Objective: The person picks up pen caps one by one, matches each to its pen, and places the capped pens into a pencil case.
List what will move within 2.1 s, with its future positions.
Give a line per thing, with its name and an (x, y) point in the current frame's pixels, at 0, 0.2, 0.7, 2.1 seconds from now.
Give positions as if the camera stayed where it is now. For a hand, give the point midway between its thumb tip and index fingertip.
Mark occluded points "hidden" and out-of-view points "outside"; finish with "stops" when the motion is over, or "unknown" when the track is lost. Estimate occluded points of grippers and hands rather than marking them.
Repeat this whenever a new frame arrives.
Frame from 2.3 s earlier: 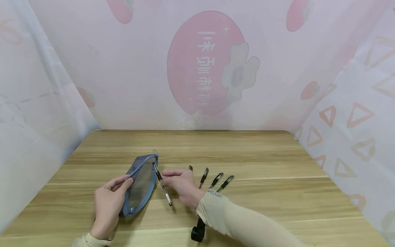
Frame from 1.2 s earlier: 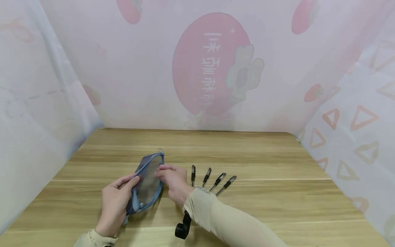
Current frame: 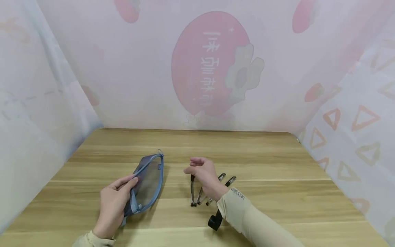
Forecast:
right hand: (182, 165) (183, 164) (185, 168) (177, 181)

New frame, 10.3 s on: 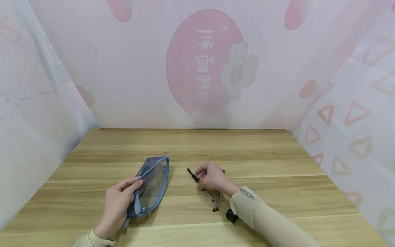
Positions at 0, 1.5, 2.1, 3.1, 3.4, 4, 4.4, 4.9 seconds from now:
clear pen with black cap: (201, 185) (200, 181) (191, 182) (174, 186) (171, 183) (155, 189) stops
right hand: (191, 181) (192, 178) (184, 177) (167, 180) (164, 176) (162, 175) (165, 176) (188, 170)

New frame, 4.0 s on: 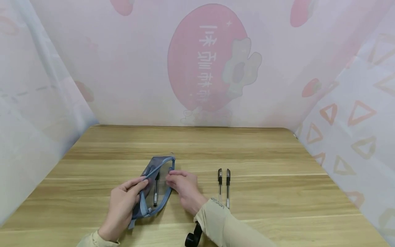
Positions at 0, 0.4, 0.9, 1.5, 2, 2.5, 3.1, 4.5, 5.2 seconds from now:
clear pen with black cap: (220, 188) (220, 188) (220, 188) (220, 188) (220, 188) (221, 190) (217, 191) (211, 185) (209, 181)
right hand: (162, 174) (166, 175) (189, 169) (214, 167) (220, 167) (215, 173) (209, 178) (200, 181) (199, 177)

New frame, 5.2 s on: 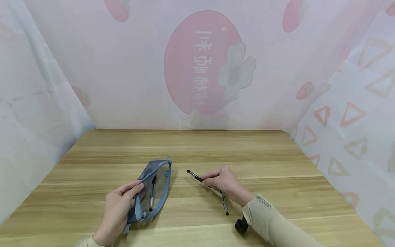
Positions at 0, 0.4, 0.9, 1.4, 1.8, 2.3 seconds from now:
clear pen with black cap: (204, 183) (202, 180) (199, 182) (194, 186) (187, 188) (172, 192)
right hand: (196, 180) (194, 178) (191, 177) (186, 179) (178, 182) (165, 186)

